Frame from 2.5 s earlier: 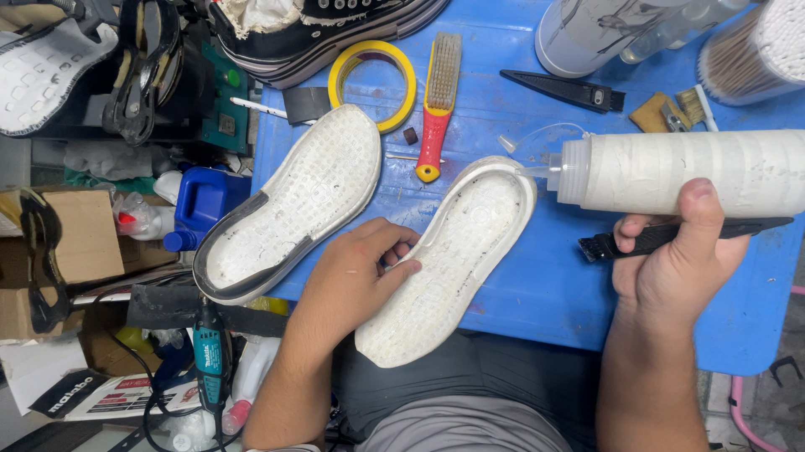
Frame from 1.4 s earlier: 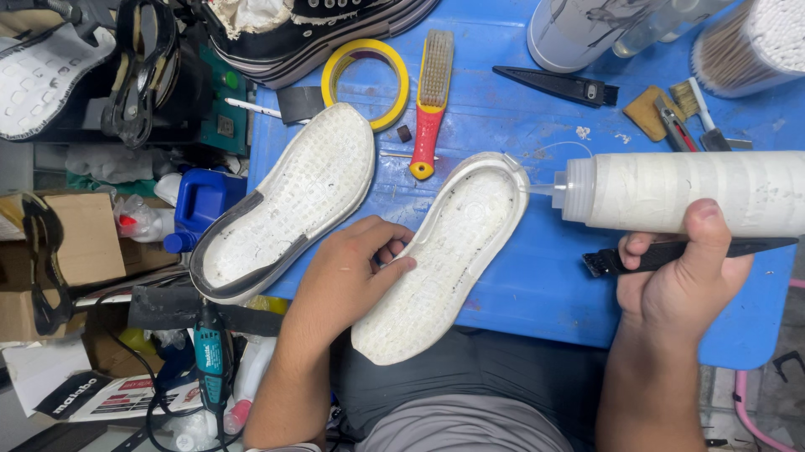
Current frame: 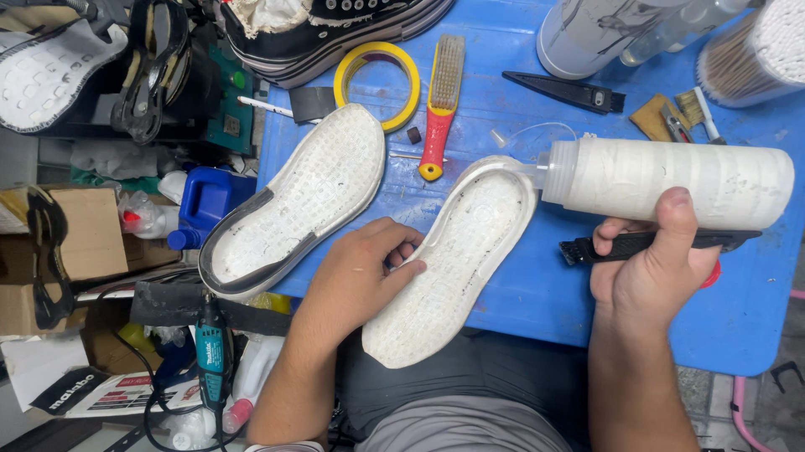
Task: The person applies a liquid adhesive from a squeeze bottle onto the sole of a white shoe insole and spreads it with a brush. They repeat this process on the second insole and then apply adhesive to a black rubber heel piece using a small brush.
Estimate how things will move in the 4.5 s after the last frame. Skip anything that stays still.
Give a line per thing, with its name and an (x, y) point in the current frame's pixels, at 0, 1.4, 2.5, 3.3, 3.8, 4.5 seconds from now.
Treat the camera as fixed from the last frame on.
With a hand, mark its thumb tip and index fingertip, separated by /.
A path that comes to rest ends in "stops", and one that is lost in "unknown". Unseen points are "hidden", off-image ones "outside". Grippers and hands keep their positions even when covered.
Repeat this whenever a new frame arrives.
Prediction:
translucent glue squeeze bottle: (667, 183) (649, 179) (608, 200) (569, 226) (589, 215) (669, 162)
small black glue brush: (648, 245) (633, 239) (596, 257) (592, 279) (588, 276) (597, 259)
left hand: (423, 268)/(421, 244) (423, 271)/(419, 247) (423, 273)/(420, 249) (422, 271)/(420, 247) (425, 274)/(418, 246) (414, 274)/(405, 250)
right hand: (683, 194)/(669, 177) (652, 189)/(652, 174) (605, 215)/(616, 196) (569, 243)/(583, 224) (652, 218)/(600, 203) (677, 180)/(564, 178)

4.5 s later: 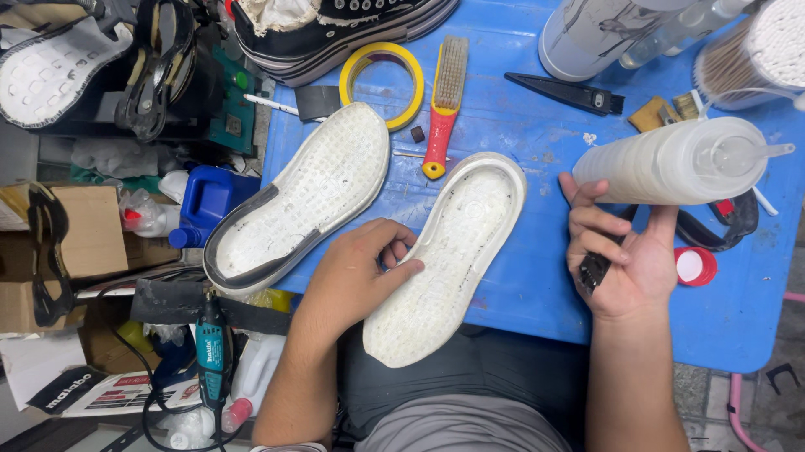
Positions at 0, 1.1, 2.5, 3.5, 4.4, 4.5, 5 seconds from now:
all-white shoe sole: (447, 259) (443, 274) (457, 268) (467, 265) (481, 265) (481, 266) (475, 269)
small black glue brush: (601, 257) (637, 242) (627, 237) (683, 259) (612, 232) (621, 233) (583, 227)
left hand: (420, 270)/(411, 246) (420, 272)/(431, 236) (440, 245)/(477, 231) (453, 241)/(479, 223) (474, 238)/(482, 231) stops
right hand: (681, 180)/(569, 178) (626, 228)/(622, 221) (618, 236)/(623, 228) (660, 251)/(680, 250) (608, 229)/(617, 217) (613, 227)/(622, 215) (569, 223)/(587, 213)

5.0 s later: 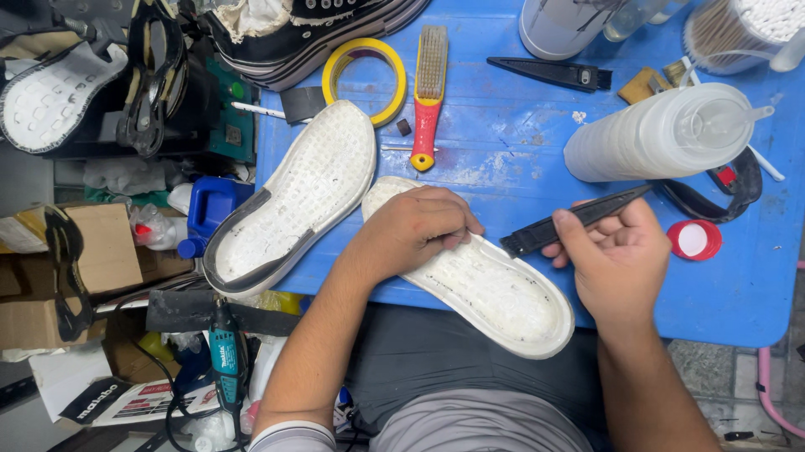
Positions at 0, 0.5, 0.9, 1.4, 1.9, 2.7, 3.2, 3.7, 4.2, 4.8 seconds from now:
all-white shoe sole: (467, 269) (468, 269) (467, 265) (469, 258) (473, 256) (475, 251) (463, 244) (461, 259) (500, 237) (517, 240)
small black glue brush: (575, 220) (571, 217) (611, 231) (687, 257) (673, 261) (717, 278) (684, 283) (609, 250) (636, 244) (594, 252)
left hand: (463, 238)/(467, 235) (465, 240)/(465, 235) (465, 236)/(465, 231) (461, 232)/(453, 227) (457, 225)/(457, 219) (455, 220)/(453, 218) (436, 225)/(433, 217) (430, 259)/(410, 253) (478, 255)/(451, 259) (448, 171)/(436, 172)
right hand: (560, 217)/(579, 206) (553, 216)/(573, 204) (596, 225)/(616, 213) (659, 248)/(688, 243) (656, 254)/(687, 247) (700, 260)/(722, 265) (680, 271)/(700, 270) (604, 242)/(615, 233) (646, 236)/(645, 234) (587, 249)/(599, 235)

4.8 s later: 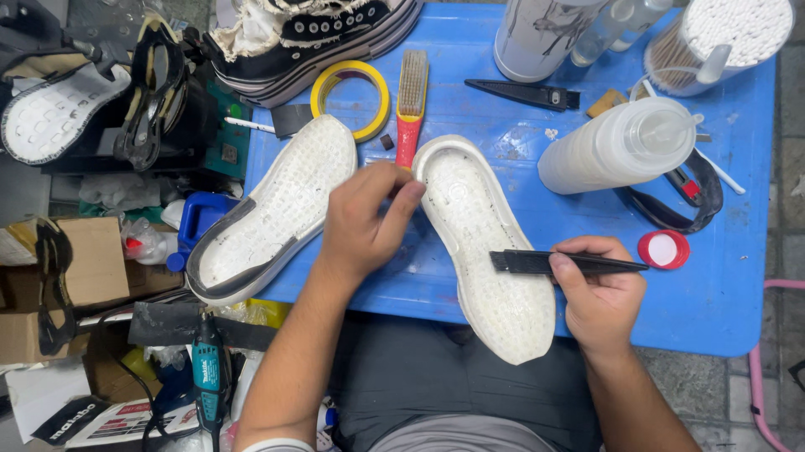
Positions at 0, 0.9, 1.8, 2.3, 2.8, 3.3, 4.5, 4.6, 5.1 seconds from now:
all-white shoe sole: (485, 249) (515, 256) (502, 274) (438, 263) (449, 246) (455, 246) (456, 248) (456, 249) (455, 239)
small black glue brush: (566, 264) (622, 278) (672, 280) (649, 276) (628, 270) (624, 273) (617, 266) (616, 266) (607, 263)
left hand: (420, 184)/(411, 186) (442, 249)/(472, 140) (457, 267)/(492, 211) (403, 296)/(399, 208) (443, 267)/(393, 171) (431, 206)/(416, 175) (461, 152)/(462, 132) (462, 151)/(461, 132) (455, 143)/(461, 131)
right hand: (559, 261)/(569, 248) (614, 271)/(625, 260) (695, 283)/(685, 266) (687, 281)/(660, 270) (645, 271)/(640, 265) (625, 284)/(636, 271) (613, 285)/(635, 274) (612, 285)/(634, 270) (600, 283)/(625, 274)

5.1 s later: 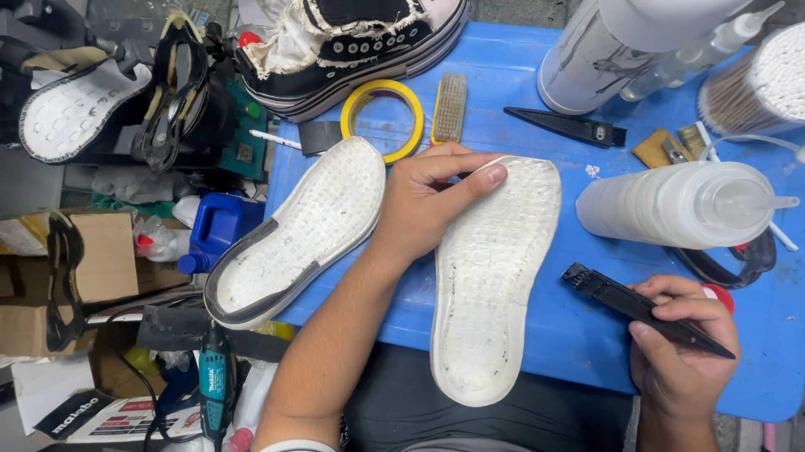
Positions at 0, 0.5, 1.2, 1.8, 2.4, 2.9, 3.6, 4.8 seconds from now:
all-white shoe sole: (491, 279) (490, 275) (469, 285) (469, 289) (470, 292) (464, 286) (469, 286) (480, 280)
small black glue brush: (645, 310) (641, 312) (636, 312) (616, 312) (572, 284) (628, 323) stops
left hand: (499, 178)/(505, 163) (487, 172)/(496, 164) (480, 173)/(500, 158) (477, 178)/(498, 160) (479, 182)/(498, 163) (478, 180)/(499, 167) (480, 182)/(504, 169) (451, 225)/(525, 149)
right hand: (633, 328)/(662, 322) (629, 330)/(657, 316) (626, 328)/(653, 321) (610, 327)/(628, 322) (549, 313)/(556, 295) (527, 252)/(501, 235) (525, 265)/(509, 228) (536, 249)/(536, 231)

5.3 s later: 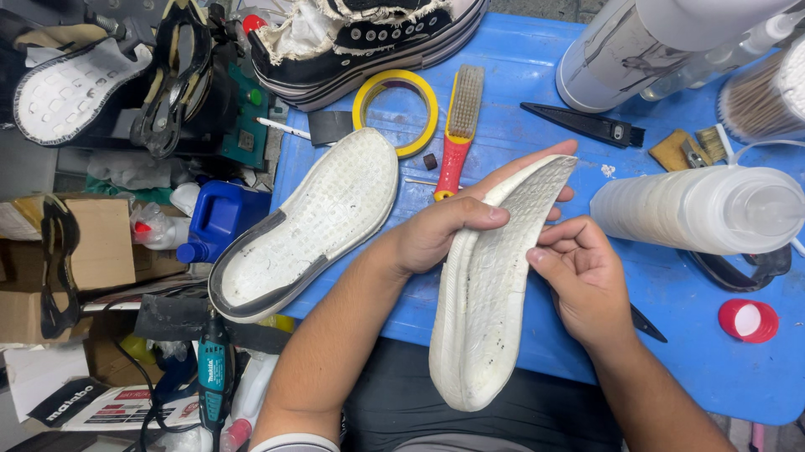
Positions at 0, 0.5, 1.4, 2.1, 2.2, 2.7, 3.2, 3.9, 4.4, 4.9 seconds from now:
all-white shoe sole: (488, 281) (486, 284) (483, 262) (498, 267) (498, 265) (510, 266) (499, 258) (394, 132) (412, 123) (412, 133)
curved black rubber heel piece: (757, 281) (757, 281) (757, 281) (776, 287) (802, 286) (775, 384) (613, 360) (589, 346) (581, 309) (555, 284)
left hand: (495, 220)/(564, 152) (503, 219)/(565, 154) (459, 197)/(531, 128) (527, 187)/(523, 129) (526, 185)/(521, 128) (528, 372)/(451, 240) (485, 338)/(466, 202) (367, 207)/(387, 38) (390, 208)/(381, 50) (461, 230)/(467, 223)
right hand: (536, 254)/(543, 238) (524, 265)/(540, 237) (575, 315)/(587, 302) (752, 289)/(761, 287) (787, 301)/(796, 299) outside (660, 401)/(641, 384) (625, 373)/(611, 359) (587, 346)/(589, 334) (564, 319)/(556, 311)

